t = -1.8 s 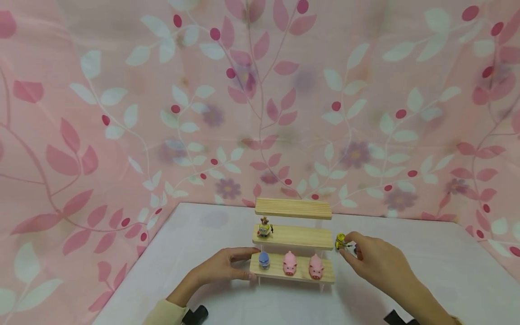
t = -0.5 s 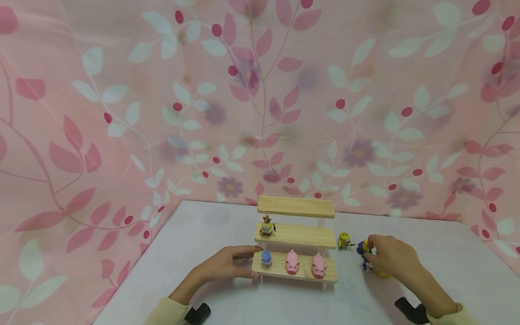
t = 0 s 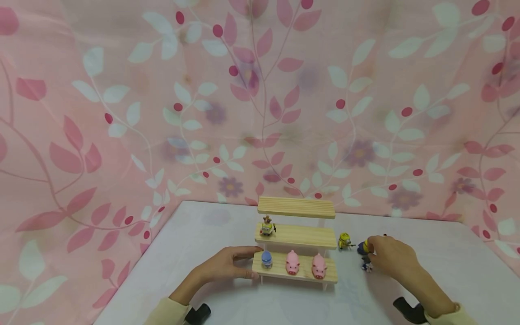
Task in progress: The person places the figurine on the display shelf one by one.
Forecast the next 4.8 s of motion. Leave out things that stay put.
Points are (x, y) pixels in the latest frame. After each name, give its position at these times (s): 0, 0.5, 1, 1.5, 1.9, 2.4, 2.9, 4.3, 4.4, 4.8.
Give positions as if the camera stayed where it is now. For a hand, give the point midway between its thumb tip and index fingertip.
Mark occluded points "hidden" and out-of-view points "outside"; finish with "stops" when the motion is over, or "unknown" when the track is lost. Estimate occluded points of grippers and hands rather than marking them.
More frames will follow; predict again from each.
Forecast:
dark gray and white eared figurine: (367, 265) (368, 265) (362, 250) (344, 239) (318, 234) (299, 233) (291, 231) stops
right hand: (370, 257) (371, 257) (367, 248) (349, 233) (322, 226) (301, 224) (294, 222) (295, 221) (298, 221) (318, 225)

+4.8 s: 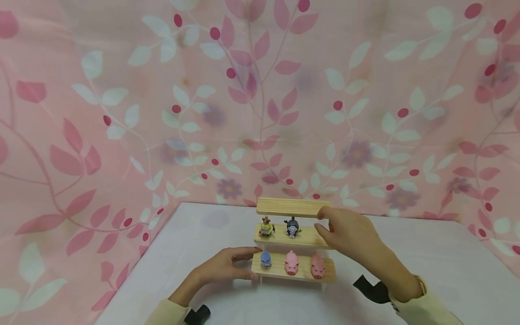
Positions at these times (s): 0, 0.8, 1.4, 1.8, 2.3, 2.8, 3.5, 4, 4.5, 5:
right hand: (317, 226) (353, 239) (374, 245) (377, 245) (380, 252) (380, 255) (379, 255) (380, 258) (383, 258) (385, 255)

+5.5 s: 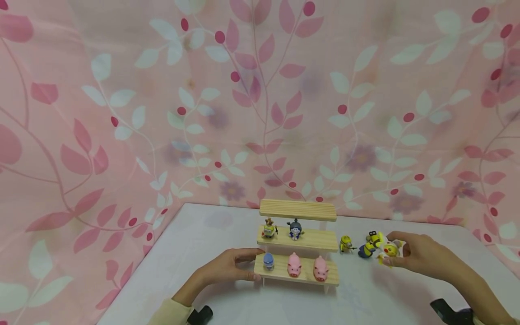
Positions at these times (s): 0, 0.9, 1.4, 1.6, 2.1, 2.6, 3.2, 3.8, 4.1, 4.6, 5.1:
yellow Pikachu figurine with white hood: (388, 250) (353, 229) (332, 225) (326, 227) (322, 229) stops
right hand: (384, 254) (349, 232) (329, 228) (324, 230) (319, 234) (320, 235) (327, 232) (348, 237) (352, 243) (352, 245) (349, 246)

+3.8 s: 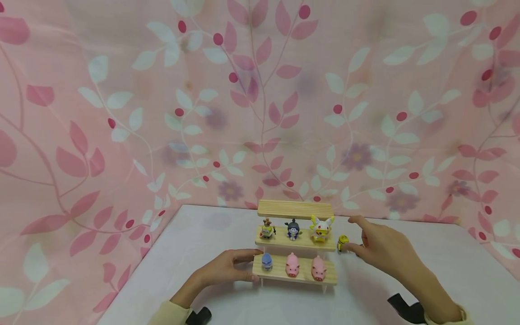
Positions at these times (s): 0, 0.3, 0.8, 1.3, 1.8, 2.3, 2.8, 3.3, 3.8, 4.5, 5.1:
small yellow SpongeBob figurine: (343, 243) (343, 243) (343, 243) (343, 243) (343, 242) (345, 243) (351, 241) (357, 241) (358, 236) (338, 224) (304, 213)
right hand: (345, 236) (350, 242) (349, 244) (346, 246) (344, 245) (346, 247) (352, 247) (359, 247) (359, 243) (339, 229) (305, 217)

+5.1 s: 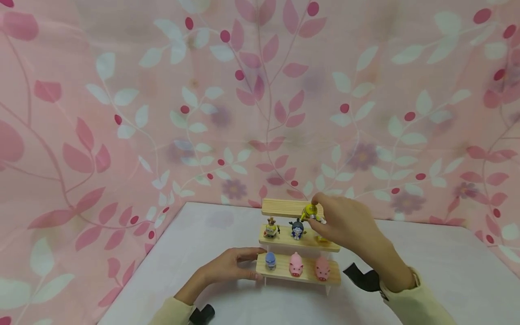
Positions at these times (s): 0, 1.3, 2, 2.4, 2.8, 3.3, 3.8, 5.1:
small yellow SpongeBob figurine: (310, 212) (273, 198) stops
right hand: (310, 216) (273, 203) (272, 201) (272, 200) (271, 198) (281, 211) (293, 221) (344, 250)

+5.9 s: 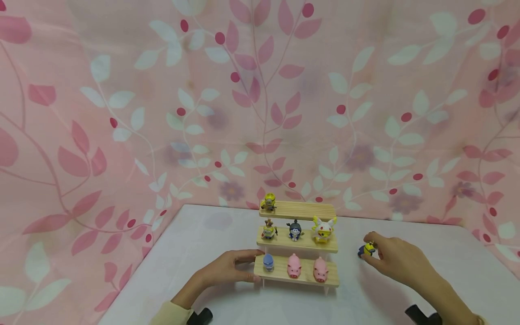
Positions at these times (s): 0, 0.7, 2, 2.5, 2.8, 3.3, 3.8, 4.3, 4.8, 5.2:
yellow and navy Minion figurine: (366, 250) (367, 250) (369, 247) (369, 245) (365, 241) (348, 230) (327, 215) (311, 203) (297, 202) (293, 203)
right hand: (364, 254) (367, 252) (370, 253) (370, 255) (365, 250) (350, 236) (329, 220) (311, 208) (298, 205) (294, 206)

